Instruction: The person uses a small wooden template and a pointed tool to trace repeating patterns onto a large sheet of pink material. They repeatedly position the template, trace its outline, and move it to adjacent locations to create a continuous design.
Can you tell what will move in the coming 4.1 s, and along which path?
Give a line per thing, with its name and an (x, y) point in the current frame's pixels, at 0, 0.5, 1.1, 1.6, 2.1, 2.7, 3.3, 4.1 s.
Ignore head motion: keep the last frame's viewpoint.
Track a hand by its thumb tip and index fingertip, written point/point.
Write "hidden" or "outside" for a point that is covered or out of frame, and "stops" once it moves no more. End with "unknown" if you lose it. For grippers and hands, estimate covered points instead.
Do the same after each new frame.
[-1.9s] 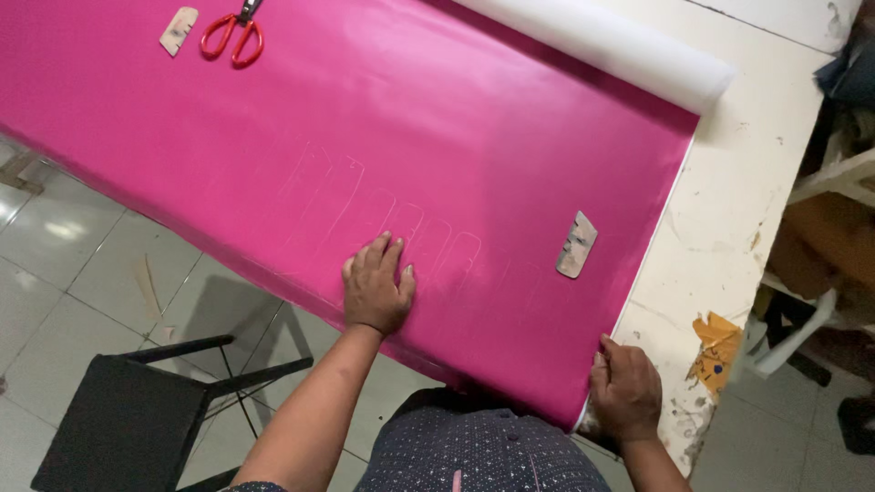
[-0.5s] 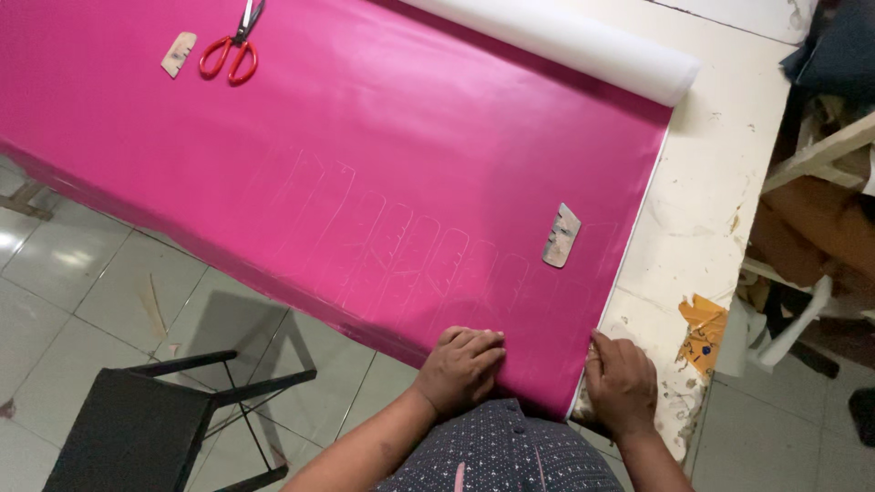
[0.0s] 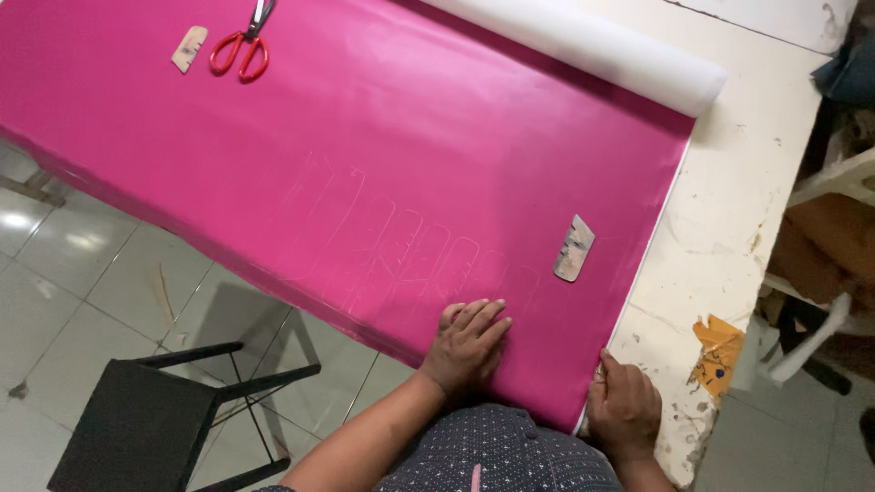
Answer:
small notched wooden template: (574, 249) (574, 249) (574, 249) (576, 241) (572, 249) (646, 189) (622, 214) (626, 213)
left hand: (500, 344)/(504, 319) (448, 295)/(440, 267) (510, 298)/(509, 267) (560, 304)/(568, 275) (550, 296)/(549, 257) (564, 258)/(566, 226) (597, 233)/(610, 202) (603, 232)/(611, 205)
right hand: (599, 378)/(604, 354) (601, 379)/(605, 354) (593, 325)/(598, 310) (576, 295)/(581, 265) (584, 270)/(589, 244) (643, 220)/(639, 207) (636, 245)/(633, 227) (634, 248)/(636, 228)

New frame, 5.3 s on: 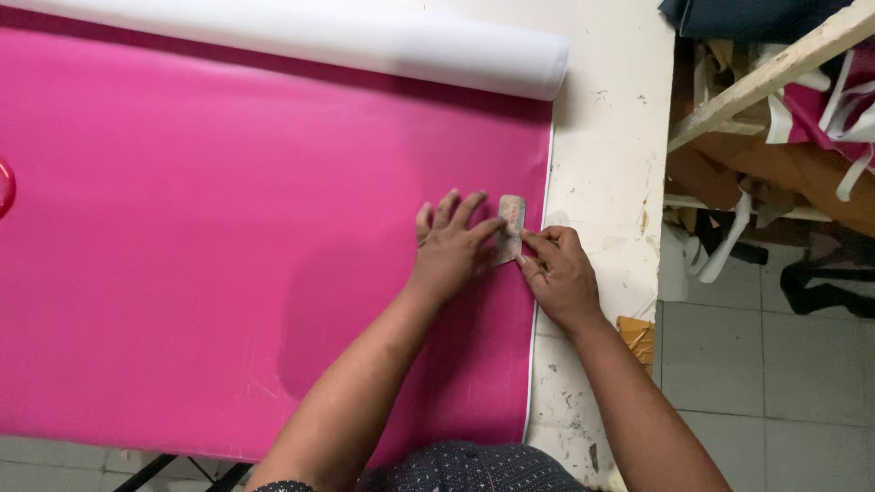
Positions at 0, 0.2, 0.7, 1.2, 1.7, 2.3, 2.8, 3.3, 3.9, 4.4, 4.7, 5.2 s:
small notched wooden template: (509, 227) (512, 223) (513, 221) (512, 223) (509, 227) (510, 221) (515, 221) (513, 226) (513, 226) (513, 228) (512, 227) (484, 229)
thin pointed tracing tool: hidden hidden (506, 234) hidden hidden hidden hidden hidden hidden (547, 241) (542, 235) (541, 266)
left hand: (491, 248)/(503, 223) (515, 263)/(510, 245) (527, 300)/(520, 283) (526, 298)/(513, 265) (524, 286)/(512, 248) (522, 278)/(516, 268) (507, 259)/(513, 257) (495, 248)/(509, 234) (502, 259)/(508, 239) (496, 256)/(498, 245) (498, 256)/(498, 244) (465, 229)/(465, 205)
right hand: (523, 262)/(524, 234) (534, 248)/(535, 233) (492, 243)/(495, 242) (495, 234)/(499, 230) (501, 222)/(508, 223) (509, 199)/(516, 201) (514, 182)/(519, 184) (539, 224)/(542, 221) (513, 266)/(514, 264) (538, 235)/(536, 232) (529, 234)/(524, 232) (543, 238)/(524, 244)

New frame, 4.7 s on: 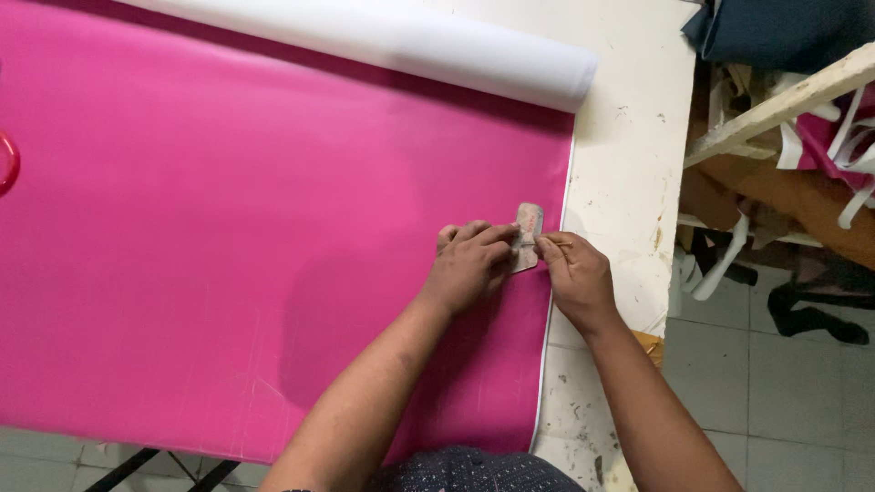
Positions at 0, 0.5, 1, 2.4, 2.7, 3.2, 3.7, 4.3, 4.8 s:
small notched wooden template: (526, 235) (498, 235) (489, 235) (491, 232) (492, 233) (491, 233) (491, 233) (492, 228) (494, 219)
thin pointed tracing tool: (558, 245) (553, 275) hidden hidden hidden hidden hidden hidden (479, 220)
left hand: (511, 263)/(511, 252) (479, 235)/(481, 210) (472, 247)/(473, 223) (473, 244)/(475, 220) (474, 244)/(475, 222) (476, 249)/(476, 226) (477, 251)/(476, 226) (499, 284)/(486, 245) (505, 289)/(491, 261)
right hand: (545, 243)/(539, 241) (557, 248)/(537, 253) (514, 273)/(504, 244) (511, 278)/(504, 244) (510, 280)/(504, 245) (510, 281)/(503, 245) (509, 282)/(502, 245) (527, 219)/(524, 214) (469, 230)/(474, 236)

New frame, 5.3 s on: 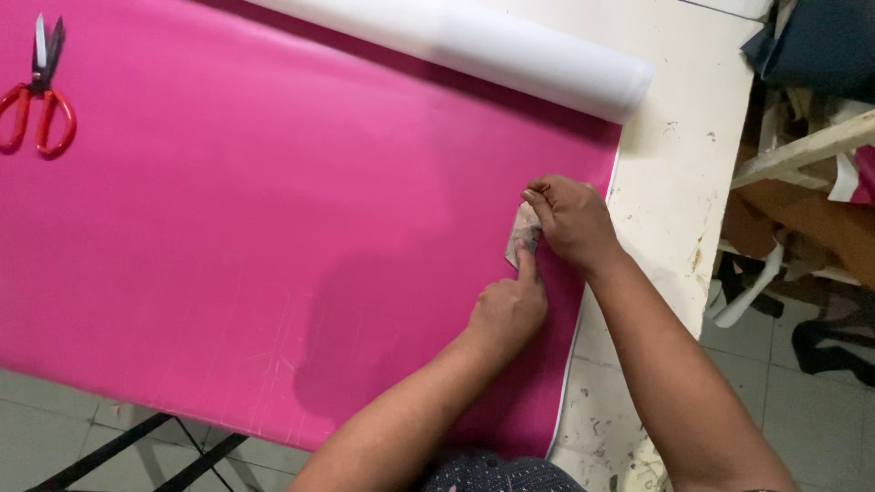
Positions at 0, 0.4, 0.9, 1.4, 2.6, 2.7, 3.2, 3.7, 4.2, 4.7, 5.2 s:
small notched wooden template: (524, 234) (525, 233) (528, 234) (527, 238) (527, 232) (528, 231) (527, 237) (527, 229) (460, 214) stops
thin pointed tracing tool: hidden hidden hidden hidden hidden hidden hidden (600, 276) (620, 302) stops
left hand: (528, 289)/(518, 273) (527, 281)/(521, 255) (517, 264)/(525, 255) (513, 256)/(513, 251) (500, 261)/(512, 255) (500, 261)/(512, 254) (510, 260)/(510, 258) (516, 282)/(532, 257) (389, 266)/(379, 228) stops
right hand: (524, 192)/(529, 192) (541, 197)/(549, 197) (548, 223)/(552, 220) (547, 242)/(551, 238) (522, 266)/(523, 258) (521, 263)/(523, 255) (546, 248)/(546, 243) (606, 266)/(588, 270) (606, 297)/(598, 297) (605, 291)/(601, 293) (597, 295)/(608, 288)

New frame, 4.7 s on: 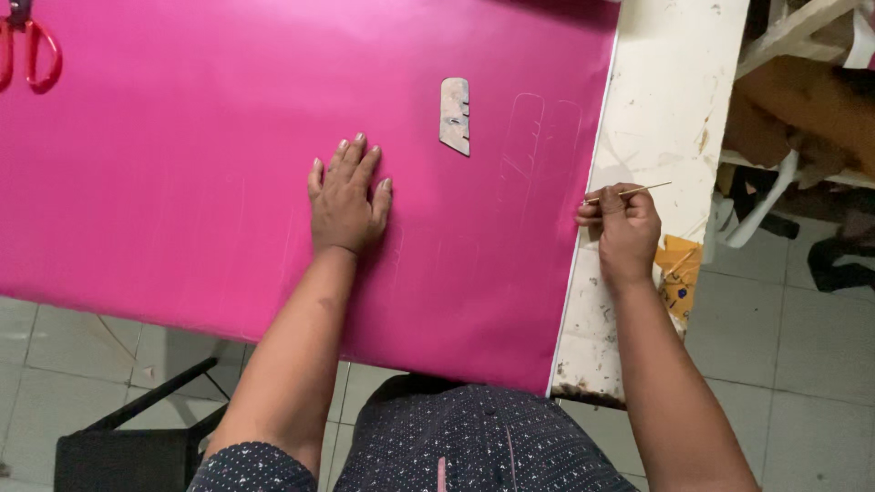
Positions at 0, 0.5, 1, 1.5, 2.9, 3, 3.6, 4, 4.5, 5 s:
thin pointed tracing tool: (626, 193) (630, 196) (625, 200) (616, 205) (603, 186) (595, 192) (593, 198) (592, 185) (598, 186) (554, 175)
right hand: (609, 187)/(606, 191) (601, 194)/(612, 185) (596, 193)/(604, 191) (591, 193)/(598, 193) (575, 176)/(584, 177) (570, 186)/(577, 187) (568, 188)/(575, 191) (571, 178)/(573, 176) (577, 177)/(581, 177) (533, 171)/(535, 168)

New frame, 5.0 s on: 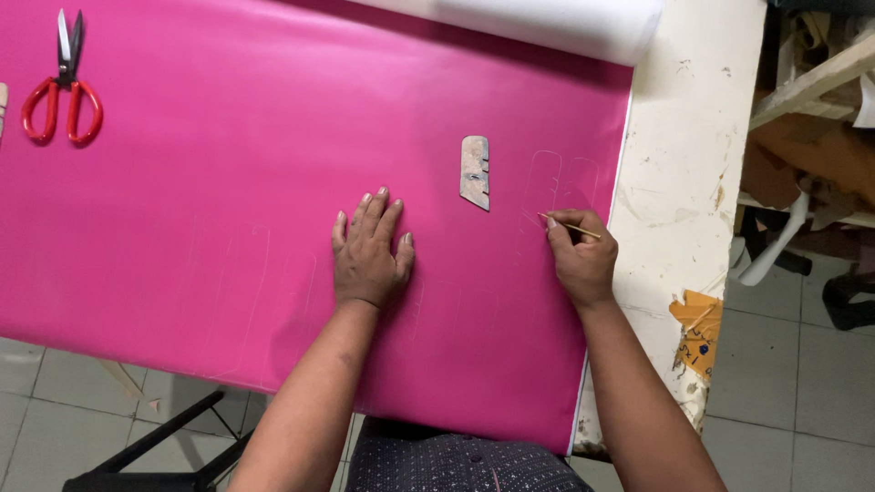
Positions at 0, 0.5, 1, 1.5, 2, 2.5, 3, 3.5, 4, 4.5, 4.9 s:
small notched wooden template: (474, 172) (474, 172) (474, 172) (474, 172) (474, 172) (474, 172) (476, 172) (500, 166) (409, 237) (413, 231) (404, 233)
thin pointed tracing tool: (571, 227) (573, 231) (600, 243) (574, 275) (573, 274) (599, 255) (568, 213) (537, 172) (463, 232) (459, 223) (445, 223)
left hand: (406, 236)/(394, 201) (406, 236)/(394, 201) (406, 235)/(394, 199) (450, 277)/(435, 238) (405, 380)/(406, 349) (268, 319)/(263, 294) (267, 270)/(260, 239) (271, 266)/(265, 234) (276, 265)/(270, 231) (280, 255)/(274, 223) (308, 315)/(298, 279)
right hand: (551, 222)/(553, 220) (552, 229)/(553, 229) (590, 234)/(579, 243) (562, 274)/(542, 281) (569, 255)/(549, 262) (582, 263)/(570, 269) (485, 201)/(518, 185) (501, 182)/(519, 179) (433, 250)/(454, 240) (434, 240)/(453, 231) (420, 237)/(439, 228)

